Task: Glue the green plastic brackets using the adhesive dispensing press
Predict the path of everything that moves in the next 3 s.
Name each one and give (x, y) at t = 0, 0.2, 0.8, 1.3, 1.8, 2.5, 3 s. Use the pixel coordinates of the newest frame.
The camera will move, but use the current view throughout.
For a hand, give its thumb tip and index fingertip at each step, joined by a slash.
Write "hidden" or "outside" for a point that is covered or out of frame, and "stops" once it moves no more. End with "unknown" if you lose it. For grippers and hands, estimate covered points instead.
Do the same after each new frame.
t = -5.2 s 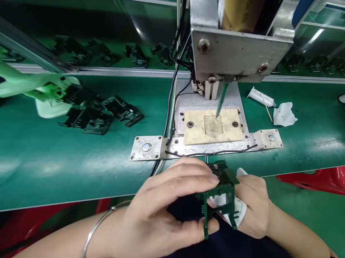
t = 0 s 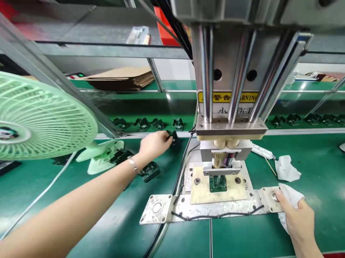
green plastic bracket: (218, 183) (218, 183) (218, 183) (218, 183) (218, 183) (218, 183) (211, 225)
white wiping cloth: (289, 201) (290, 200) (294, 198) (295, 199) stops
right hand: (275, 190)/(281, 194) (276, 188)/(281, 192) (278, 187)/(283, 184) (278, 187)/(284, 184) (278, 188)/(285, 185) (278, 189)/(285, 187) (283, 192)/(288, 189)

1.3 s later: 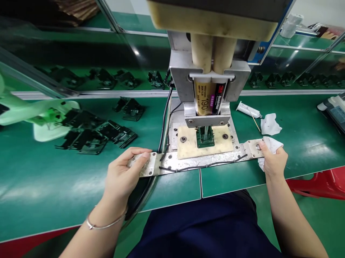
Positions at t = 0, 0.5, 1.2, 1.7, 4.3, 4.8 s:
green plastic bracket: (205, 137) (205, 137) (205, 137) (196, 172) hidden hidden
left hand: (150, 154)/(149, 154) (150, 154)/(150, 155) (203, 147)/(192, 124) (203, 151)/(208, 159) unknown
right hand: (259, 141)/(263, 139) (259, 142)/(264, 140) (258, 143)/(264, 142) (263, 144)/(266, 142) (260, 149)/(256, 151) (259, 148)/(255, 149)

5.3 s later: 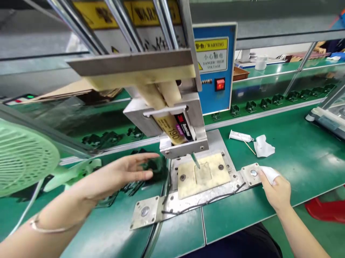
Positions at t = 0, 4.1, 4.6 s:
white wiping cloth: (271, 176) (280, 169) (271, 168)
right hand: (260, 171)/(258, 170) (268, 165)/(270, 168) (259, 166)/(263, 162)

